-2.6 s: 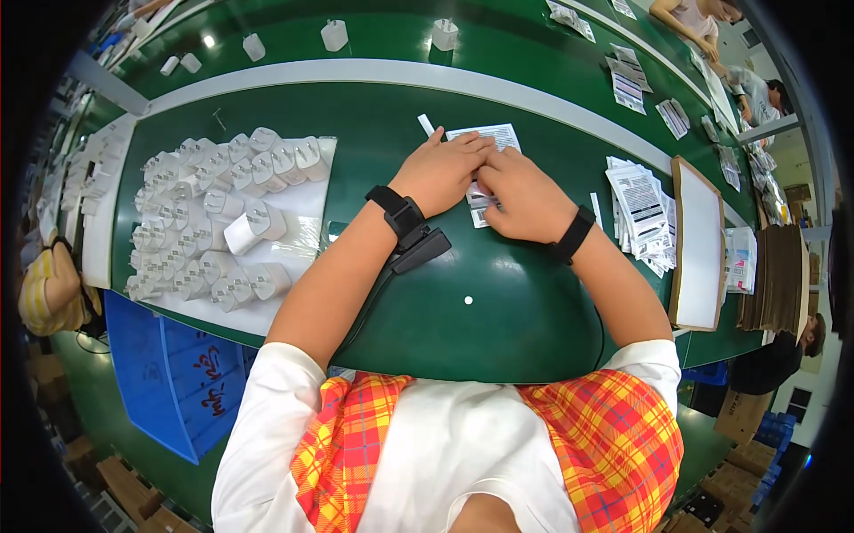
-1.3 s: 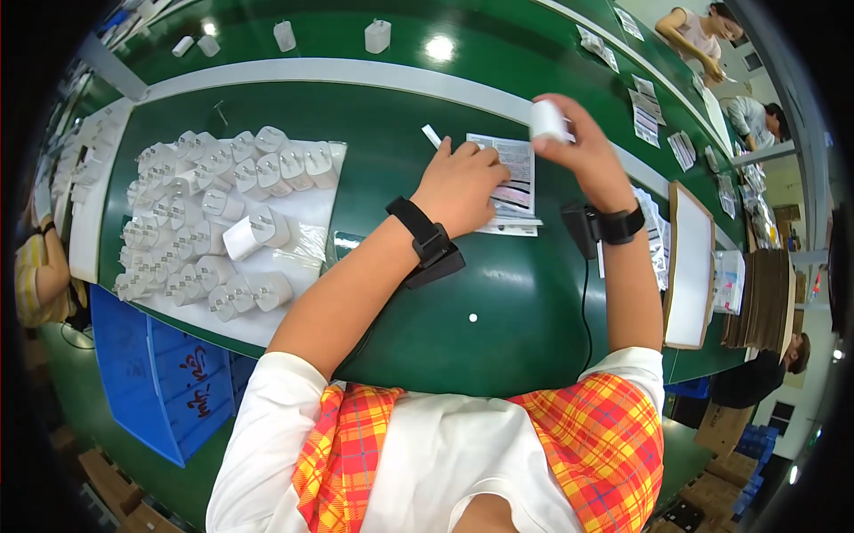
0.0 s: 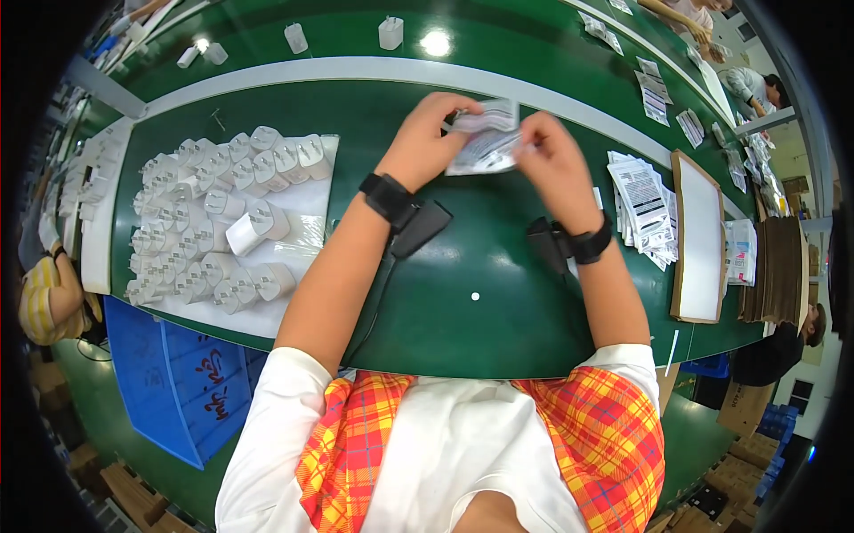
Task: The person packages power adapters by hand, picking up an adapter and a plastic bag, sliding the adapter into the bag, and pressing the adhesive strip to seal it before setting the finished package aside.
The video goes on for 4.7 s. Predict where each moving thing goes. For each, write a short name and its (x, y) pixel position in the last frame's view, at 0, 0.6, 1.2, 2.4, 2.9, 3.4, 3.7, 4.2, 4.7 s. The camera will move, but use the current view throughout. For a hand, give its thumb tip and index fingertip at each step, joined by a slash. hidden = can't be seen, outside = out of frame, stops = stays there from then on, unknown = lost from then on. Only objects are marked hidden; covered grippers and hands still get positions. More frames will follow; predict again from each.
white power adapter: (480, 131) (499, 159) (502, 127) (501, 129) (605, 61) hidden hidden hidden hidden
white power adapter: (391, 33) (391, 33) (391, 33) (391, 33) (391, 33) (391, 33) (391, 33) (391, 33) (499, 37)
printed plastic bag: (483, 139) (507, 130) (509, 150) (502, 155) (585, 67) hidden hidden hidden hidden
printed plastic bag: hidden hidden hidden hidden hidden (540, 177) (477, 173) (491, 176) (487, 166)
stack of printed plastic bags: (640, 207) (640, 207) (640, 207) (640, 207) (593, 188) (554, 175) (506, 165) (502, 162) (491, 187)
left hand: (466, 136)/(468, 103) (487, 117)/(489, 124) (469, 165)/(493, 163) (480, 179)/(491, 159) (466, 155)/(465, 143) (482, 156)/(494, 148) (469, 158)/(491, 130) (488, 192)/(502, 155) (484, 183)/(499, 162)
right hand: (514, 153)/(522, 146) (520, 140)/(513, 142) (517, 198)/(503, 188) (621, 239)/(634, 205) (597, 102)/(603, 96) (548, 205)/(558, 165) (484, 187)/(477, 154) (532, 254)/(528, 241) (515, 34)/(517, 34)

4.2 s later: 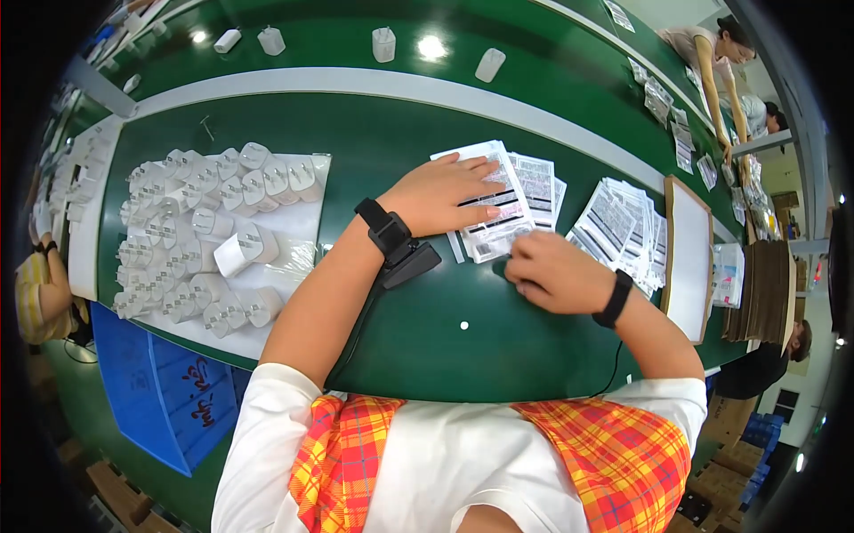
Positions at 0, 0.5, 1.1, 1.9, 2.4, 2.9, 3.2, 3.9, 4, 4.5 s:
white power adapter: (490, 64) (507, 56) (479, 237) (501, 165) (488, 191) (505, 159) (505, 160) (509, 156) stops
printed plastic bag: (487, 200) (477, 183) (481, 185) (504, 167) (507, 158) (504, 187) (501, 184) (508, 184) (508, 191) (519, 190)
stack of printed plastic bags: (504, 200) (497, 230) stops
left hand: (483, 216)/(499, 179) (479, 207)/(496, 186) (470, 183)/(482, 156) (478, 161)/(487, 130) (485, 147)/(485, 159) (465, 195)/(481, 186) (470, 205)/(487, 188) (473, 196)/(488, 180) (475, 198)/(488, 180) (484, 202)/(489, 183)
right hand: (525, 282)/(521, 269) (521, 50)/(522, 49) (493, 229)/(503, 180) (524, 172)/(536, 160) (515, 179)/(510, 180) (511, 219)/(498, 209) (492, 220)/(487, 214) (495, 219)/(494, 214) (526, 233)/(526, 227) (678, 375)/(695, 362)

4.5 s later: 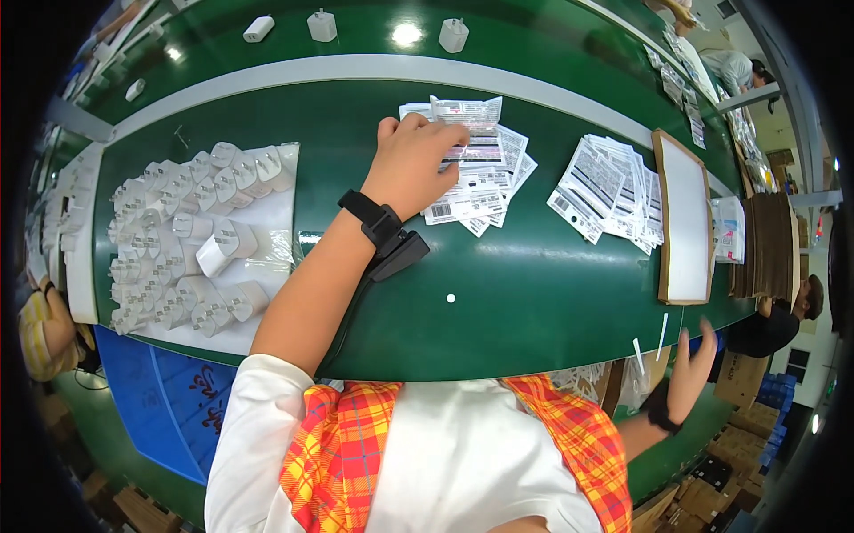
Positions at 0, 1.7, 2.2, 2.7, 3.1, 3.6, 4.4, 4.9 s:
white power adapter: (454, 35) (502, 46) (468, 154) (467, 132) (466, 113) (455, 153) (457, 154) (465, 160)
printed plastic bag: (470, 144) (619, 77) stops
printed plastic bag: hidden (461, 150) (443, 152) (446, 130) (476, 114) (462, 119) (464, 119) (477, 119)
left hand: (456, 172)/(459, 152) (451, 178)/(461, 140) (437, 166)/(454, 131) (449, 160)/(445, 116) (442, 133)/(443, 93) (431, 104)/(440, 113) (436, 133)/(430, 131) (442, 138)/(440, 130)
right hand: (685, 334)/(702, 319) (502, 46)/(505, 16) (471, 184)/(471, 140) (475, 165)/(479, 139) (495, 115)/(500, 103) (487, 121)/(476, 130) (493, 116)/(480, 110) (510, 119)/(495, 111)

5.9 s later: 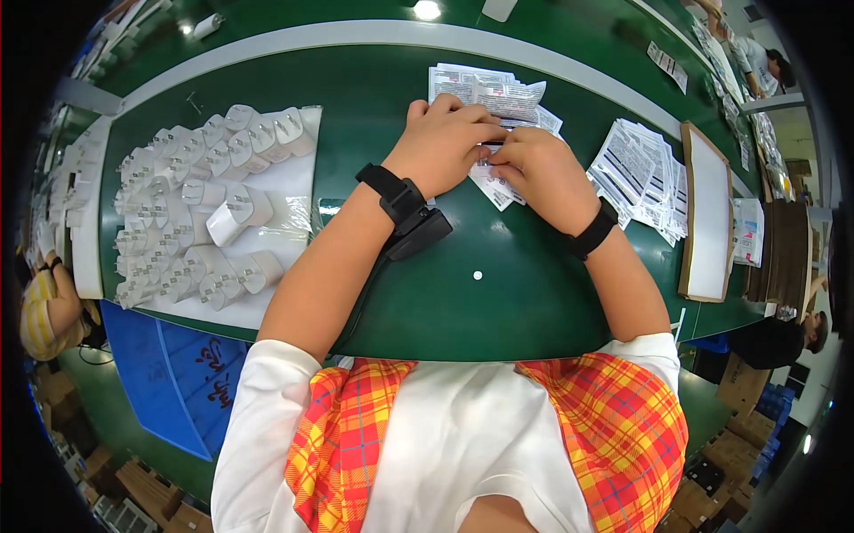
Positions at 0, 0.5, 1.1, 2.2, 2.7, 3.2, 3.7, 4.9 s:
white power adapter: (507, 101) (516, 97) (506, 83) hidden hidden hidden hidden hidden
white power adapter: (499, 8) (499, 8) (499, 8) (555, 24) (500, 85) (494, 84) (487, 83) (504, 88)
printed plastic bag: (504, 120) (520, 126) (513, 93) (679, 92) stops
printed plastic bag: hidden hidden hidden (479, 109) (459, 103) (456, 78) (486, 87) (501, 111)
left hand: (482, 151)/(499, 136) (484, 154)/(495, 133) (477, 134)/(488, 119) (474, 137)/(482, 102) (470, 114)/(481, 91) (475, 124)/(469, 83) (452, 89)/(462, 46) (474, 137)/(488, 127)
right hand: (511, 168)/(494, 160) (703, 311)/(708, 300) (540, 97)/(528, 49) (549, 6)/(586, 11) (496, 117)/(507, 69) (482, 128)/(495, 108) (509, 79)/(514, 72) (508, 158)/(492, 148)

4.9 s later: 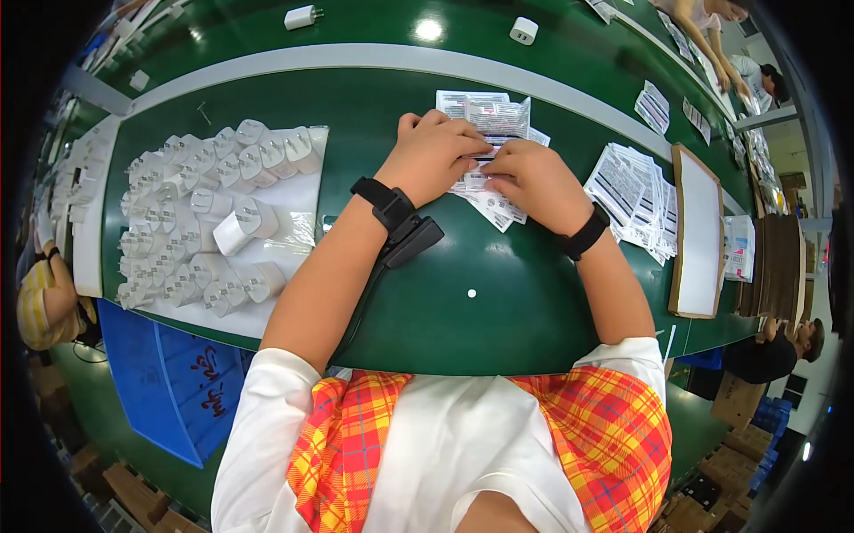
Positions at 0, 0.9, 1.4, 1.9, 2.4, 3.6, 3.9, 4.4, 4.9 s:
white power adapter: (523, 31) (523, 31) (523, 31) (523, 31) (523, 31) (523, 31) (523, 31) (606, 67) (495, 174)
printed plastic bag: (496, 137) (499, 139) (493, 134) (502, 147) (507, 146) (565, 22) stops
left hand: (470, 162)/(484, 152) (468, 163)/(483, 153) (467, 166)/(482, 152) (471, 171)/(480, 153) (471, 161)/(479, 150) (461, 134)/(479, 113) (467, 166)/(476, 124) (475, 163)/(484, 135) (478, 147)/(489, 126)
right hand: (502, 183)/(487, 173) (486, 181)/(485, 178) (489, 178)/(492, 178) (680, 271)/(680, 263) (633, 233)/(639, 199) (484, 167)/(472, 143) (517, 220)/(498, 205) (595, 73)/(609, 60) (498, 198)/(509, 148)

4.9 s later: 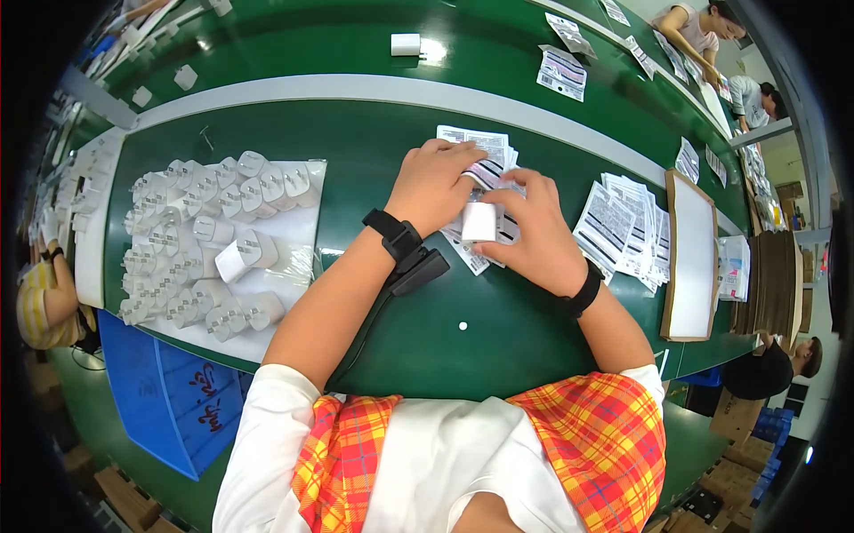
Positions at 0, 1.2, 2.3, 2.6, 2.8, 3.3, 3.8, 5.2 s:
white power adapter: (479, 223) (494, 164) (484, 156) (477, 155) (480, 156) (491, 156) (551, 86) hidden
white power adapter: (406, 44) (406, 44) (406, 44) (406, 44) (406, 44) (406, 44) (406, 44) (509, 66)
printed plastic bag: (480, 171) (498, 162) (485, 170) (484, 170) (486, 177) (490, 175) (547, 111) (423, 38)
left hand: (469, 182)/(480, 160) (472, 154)/(473, 124) (457, 205)/(470, 193) (460, 207)/(477, 189) (454, 209)/(473, 187) (467, 199)/(478, 182) (456, 185)/(469, 166) (459, 200)/(471, 169)
right hand: (488, 233)/(498, 184) (541, 159)/(535, 148) (487, 227)/(475, 216) (482, 222)/(481, 216) (529, 238)/(527, 232) (680, 345)/(699, 324) (558, 122)/(567, 122) (505, 75)/(525, 60)

